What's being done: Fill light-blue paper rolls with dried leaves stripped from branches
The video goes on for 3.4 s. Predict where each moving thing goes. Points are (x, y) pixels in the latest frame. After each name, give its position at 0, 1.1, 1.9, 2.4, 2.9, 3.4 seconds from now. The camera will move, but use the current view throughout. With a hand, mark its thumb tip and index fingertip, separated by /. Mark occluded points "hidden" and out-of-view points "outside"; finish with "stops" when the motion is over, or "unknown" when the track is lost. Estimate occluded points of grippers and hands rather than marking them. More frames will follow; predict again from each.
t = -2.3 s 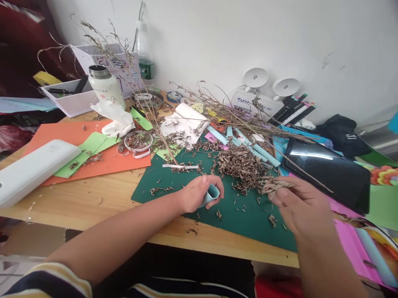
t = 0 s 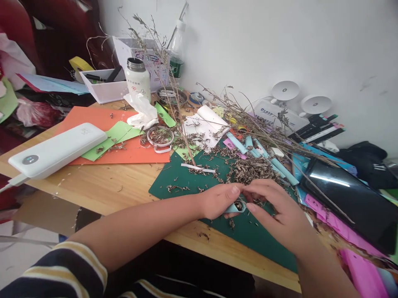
pinch of dried leaves: hidden hidden hidden hidden (254, 170) (299, 149)
left hand: (240, 187)/(249, 206) (241, 188)/(253, 207) (238, 187)/(242, 214) (240, 186)/(253, 213) stops
right hand: (251, 203)/(243, 192) (256, 221)/(240, 212) (265, 215)/(250, 216) (243, 181)/(248, 174) (255, 169)/(254, 175) (297, 151)/(302, 156)

